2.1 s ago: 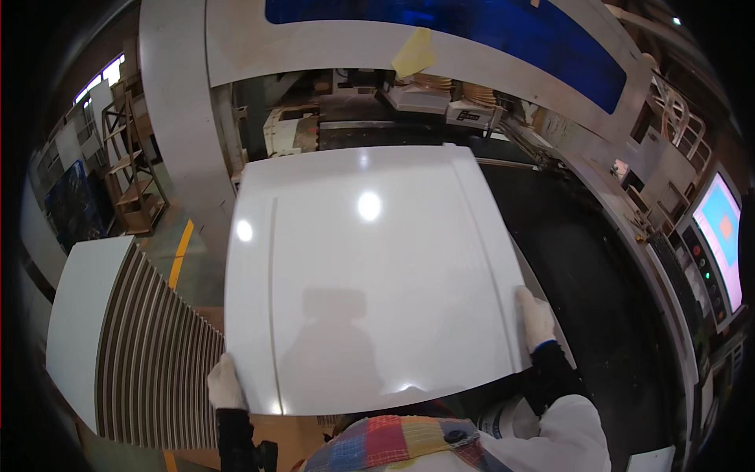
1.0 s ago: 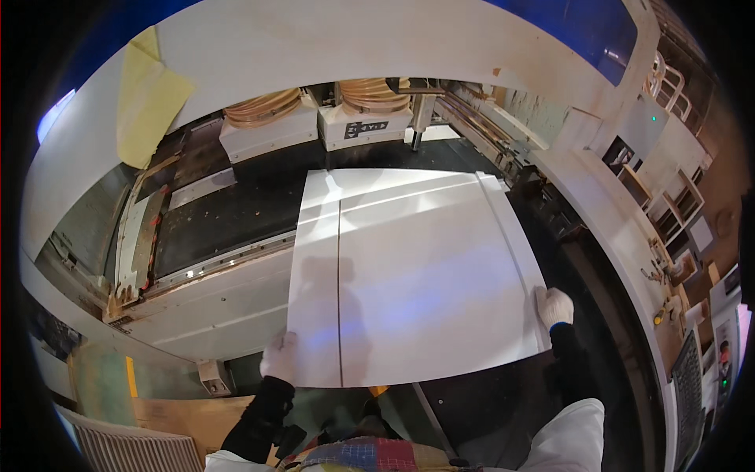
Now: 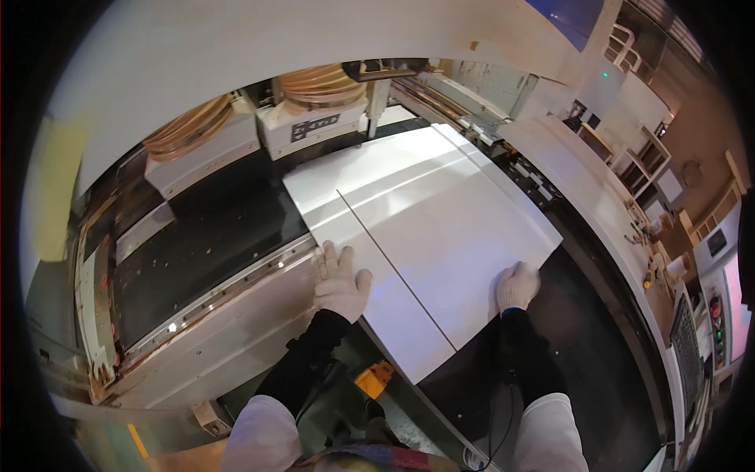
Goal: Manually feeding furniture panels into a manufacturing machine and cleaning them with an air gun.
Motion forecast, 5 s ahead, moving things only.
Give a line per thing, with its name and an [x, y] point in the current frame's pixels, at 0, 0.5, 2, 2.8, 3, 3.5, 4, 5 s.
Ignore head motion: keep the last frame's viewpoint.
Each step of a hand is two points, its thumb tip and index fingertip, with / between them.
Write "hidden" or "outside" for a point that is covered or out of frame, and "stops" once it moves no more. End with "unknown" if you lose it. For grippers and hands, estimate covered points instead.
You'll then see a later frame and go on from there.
white grooved panel: [425, 236] [428, 227] [427, 233] [426, 226] [426, 226] [421, 226] [426, 219] hidden
left hand: [366, 274]/[348, 247] [376, 272]/[358, 246] [355, 235]/[351, 223] [357, 234]/[351, 223] [355, 233]/[350, 224] [351, 233]/[347, 222] [336, 237]/[331, 221] outside
right hand: [511, 271]/[520, 267] [518, 261]/[524, 256] [520, 260]/[526, 259] [518, 260]/[526, 259] [517, 257]/[524, 256] [513, 258]/[523, 258] [496, 300]/[505, 290] unknown

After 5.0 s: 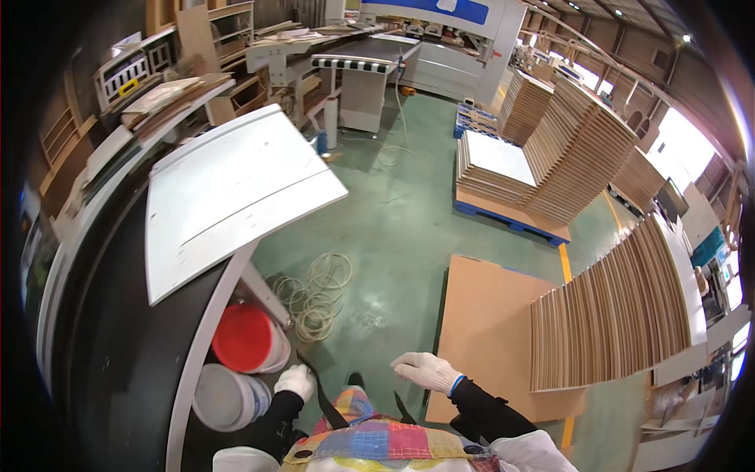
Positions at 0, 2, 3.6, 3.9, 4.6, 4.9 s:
white grooved panel with drilled holes: [395, 39] [395, 39] [395, 46] [398, 53] [394, 61] [382, 59]
left hand: [311, 374]/[307, 375] [432, 73]/[430, 74] [412, 51]/[406, 49] [415, 52]/[414, 57] [428, 60]/[429, 68] [421, 62]/[422, 70]
right hand: [401, 367]/[398, 364] [461, 96]/[461, 98] [416, 45]/[416, 46] [418, 52]/[415, 52] [395, 46]/[394, 50] [375, 47]/[372, 52]

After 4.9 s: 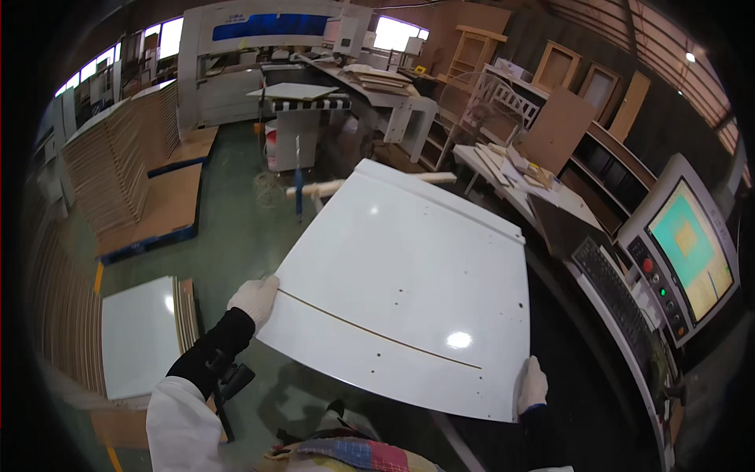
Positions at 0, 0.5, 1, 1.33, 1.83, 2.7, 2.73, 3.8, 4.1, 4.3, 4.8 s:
white grooved panel with drilled holes: [410, 289] [400, 228] [468, 280] stops
left hand: [274, 279]/[268, 296] [286, 223]/[274, 238] [306, 219]/[289, 224] [405, 355]/[415, 348] outside unknown
right hand: [532, 357]/[525, 368] [493, 300]/[492, 318] [480, 361]/[490, 361] outside unknown

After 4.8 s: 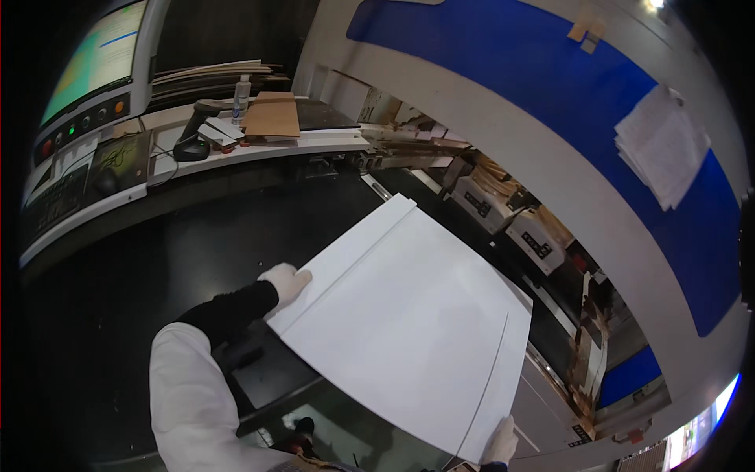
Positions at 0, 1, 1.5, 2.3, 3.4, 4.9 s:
white grooved panel: [413, 324] [402, 221] [415, 221] [405, 221] [393, 227] [402, 221]
left hand: [310, 275]/[296, 285] [353, 276]/[336, 255] [352, 264]/[339, 245] [343, 249]/[333, 235] [343, 247]/[337, 237] [366, 248]/[354, 238]
right hand: [511, 419]/[498, 427] [424, 315]/[417, 327] [451, 277]/[460, 273] [437, 266]/[444, 262] [444, 265]/[441, 263] [465, 270]/[462, 272]

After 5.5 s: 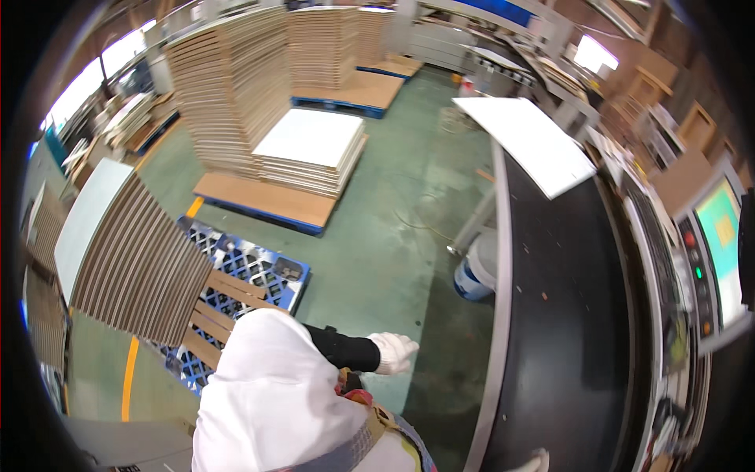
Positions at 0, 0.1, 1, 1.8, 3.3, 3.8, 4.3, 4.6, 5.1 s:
white grooved panel with drilled holes: [528, 136] [528, 136] [528, 136] [528, 136] [518, 146] [523, 156] [521, 152] stops
blue air gun: hidden hidden [479, 89] [496, 92] [557, 168] [496, 248] [571, 181] [574, 186] [570, 154]
left hand: [404, 365]/[413, 348] [375, 336]/[381, 322] [352, 160]/[348, 163] [437, 101]/[445, 105] [450, 111]/[442, 122] [455, 111]/[444, 122] [448, 113]/[439, 121] [448, 112]/[438, 121] [434, 111]/[430, 121]
right hand: [541, 461]/[539, 454] [530, 381]/[528, 375] [482, 99]/[481, 103] [500, 91]/[495, 95] [553, 164]/[550, 176] [504, 240]/[487, 245] [570, 174]/[565, 182] [573, 179]/[570, 185] [568, 147]/[565, 153]

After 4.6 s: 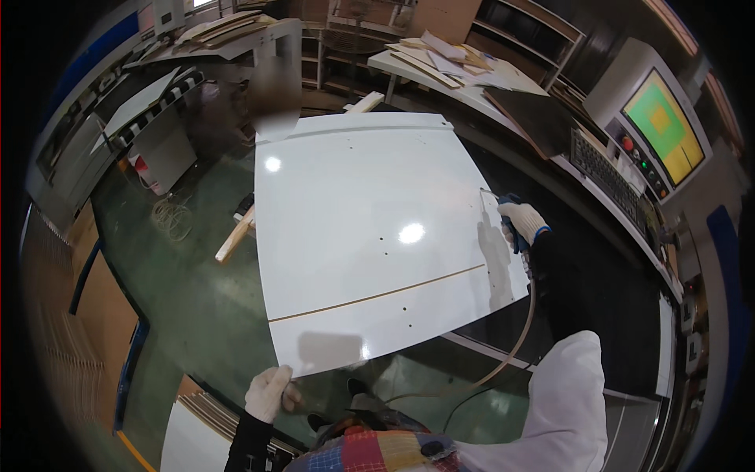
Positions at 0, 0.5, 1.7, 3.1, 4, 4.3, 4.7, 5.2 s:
white grooved panel with drilled holes: [377, 230] [361, 221] [394, 203] [144, 353] [226, 465] stops
blue air gun: [512, 217] [450, 163] [237, 229] hidden hidden hidden hidden hidden
left hand: [285, 367]/[295, 384] [278, 391]/[292, 398] [269, 350]/[281, 342] outside outside outside outside outside
right hand: [500, 207]/[504, 220] [435, 152]/[439, 166] [480, 225]/[487, 216] [251, 144]/[250, 127] [158, 399]/[164, 387] [166, 403]/[172, 392] [168, 406]/[175, 396] [166, 408]/[167, 398]

